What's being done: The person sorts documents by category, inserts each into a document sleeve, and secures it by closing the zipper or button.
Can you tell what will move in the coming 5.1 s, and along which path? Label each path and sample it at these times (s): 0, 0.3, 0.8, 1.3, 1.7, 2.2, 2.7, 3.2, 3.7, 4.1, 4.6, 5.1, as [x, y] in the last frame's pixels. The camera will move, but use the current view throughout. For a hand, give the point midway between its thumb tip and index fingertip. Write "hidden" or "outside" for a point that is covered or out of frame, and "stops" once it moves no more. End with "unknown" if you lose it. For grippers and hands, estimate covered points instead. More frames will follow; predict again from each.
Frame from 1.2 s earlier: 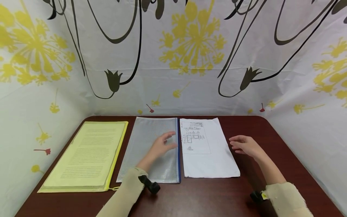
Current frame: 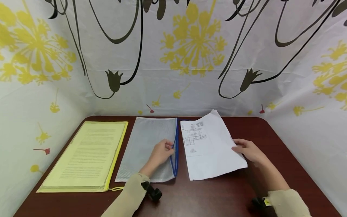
white paper document with diagram: [210, 145] [213, 144] [213, 145] [205, 139] [200, 139] [195, 140] [190, 144] [186, 143] [180, 143] [179, 142] [170, 144] [163, 146]
right hand: [234, 145] [239, 142] [240, 142] [229, 139] [225, 140] [218, 140] [215, 140] [212, 142] [207, 142] [205, 140] [196, 142] [189, 143]

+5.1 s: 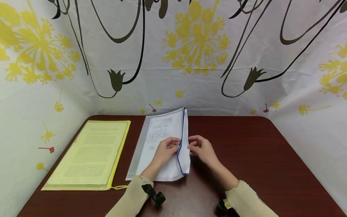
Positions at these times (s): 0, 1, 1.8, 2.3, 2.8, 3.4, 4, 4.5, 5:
white paper document with diagram: [165, 145] [159, 147] stops
left hand: [183, 143] [183, 145] [182, 146] [182, 147] [182, 149] [185, 141] [188, 122] [187, 127] [187, 127]
right hand: [191, 143] [189, 141] [195, 114] [191, 116] [196, 120] [198, 123] stops

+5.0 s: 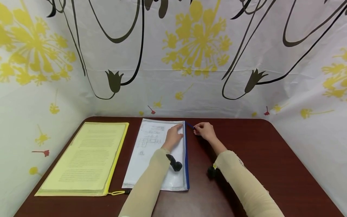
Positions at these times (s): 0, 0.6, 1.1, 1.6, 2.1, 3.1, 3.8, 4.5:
right hand: [198, 127] [198, 132] [200, 135] [201, 138] [202, 140] [203, 152] [204, 176] [208, 197]

